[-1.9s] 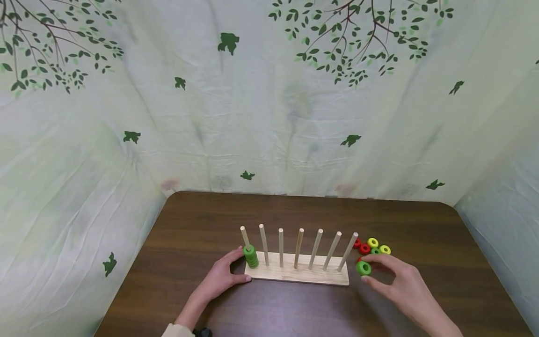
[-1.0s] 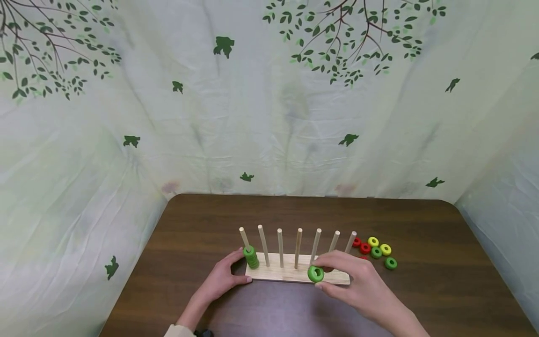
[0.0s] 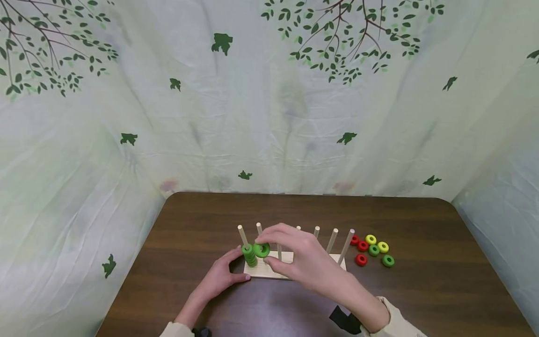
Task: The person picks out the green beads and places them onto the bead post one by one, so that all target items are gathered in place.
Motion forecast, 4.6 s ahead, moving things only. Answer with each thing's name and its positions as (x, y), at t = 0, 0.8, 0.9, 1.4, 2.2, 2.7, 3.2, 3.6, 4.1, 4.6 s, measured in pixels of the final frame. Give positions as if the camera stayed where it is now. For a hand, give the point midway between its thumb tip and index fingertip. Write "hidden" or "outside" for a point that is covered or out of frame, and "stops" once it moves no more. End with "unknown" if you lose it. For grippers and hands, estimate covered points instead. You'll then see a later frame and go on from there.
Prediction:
green wooden ring bead: (261, 250) (242, 223) (240, 224) (240, 229) (247, 245) stops
right hand: (254, 252) (235, 225) (233, 225) (232, 231) (241, 245) (260, 271) (282, 290) (303, 293) (330, 283) (362, 269)

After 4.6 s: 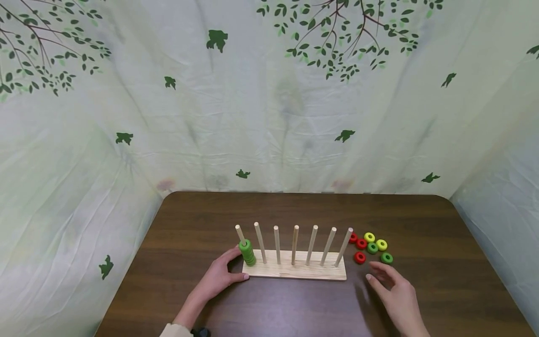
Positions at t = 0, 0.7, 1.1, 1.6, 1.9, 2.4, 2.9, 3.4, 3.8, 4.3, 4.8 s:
green wooden ring bead: (387, 258) (387, 258) (385, 258) (386, 255) (385, 256) (383, 261) (373, 260) (361, 263) (350, 266) (332, 270) (313, 269)
right hand: (361, 267) (378, 257) (377, 257) (376, 254) (376, 255) (373, 259) (362, 259) (350, 263) (341, 268) (324, 273) (305, 272)

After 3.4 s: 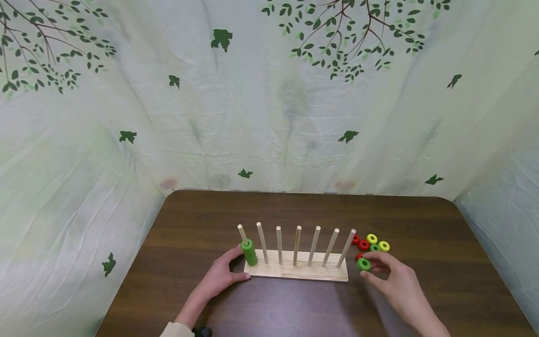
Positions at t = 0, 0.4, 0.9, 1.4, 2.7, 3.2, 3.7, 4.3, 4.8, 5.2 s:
green wooden ring bead: (364, 265) (352, 268) (334, 271) (316, 270) (257, 251) (246, 232) (241, 223) (241, 227) (241, 232) (245, 240)
right hand: (352, 264) (343, 269) (326, 274) (307, 273) (246, 256) (237, 234) (231, 226) (232, 231) (232, 230) (230, 226)

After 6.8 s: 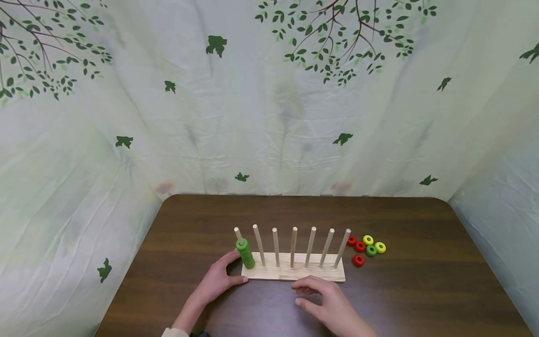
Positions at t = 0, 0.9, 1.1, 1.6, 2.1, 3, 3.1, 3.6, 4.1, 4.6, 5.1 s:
green wooden ring bead: (371, 251) (371, 251) (371, 251) (371, 251) (370, 250) (369, 258) (369, 260) (370, 263) (364, 264) (350, 269) (330, 270)
right hand: (285, 294) (347, 267) (355, 260) (362, 248) (359, 248) (359, 258) (360, 259) (361, 261) (355, 263) (340, 271) (323, 273)

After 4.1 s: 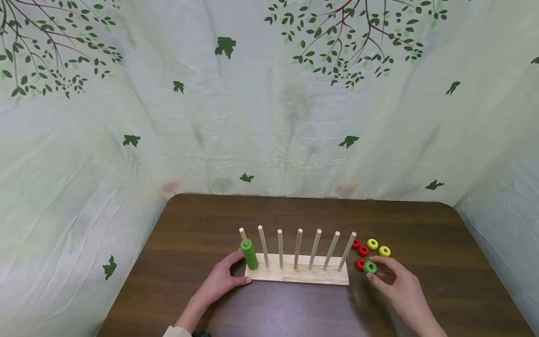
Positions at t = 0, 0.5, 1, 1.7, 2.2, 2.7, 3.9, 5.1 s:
green wooden ring bead: (370, 268) (356, 272) (336, 273) (311, 274) (293, 272) (275, 263) (248, 224) (242, 230)
right hand: (360, 267) (345, 274) (327, 275) (301, 277) (284, 274) (266, 266) (238, 227) (233, 233)

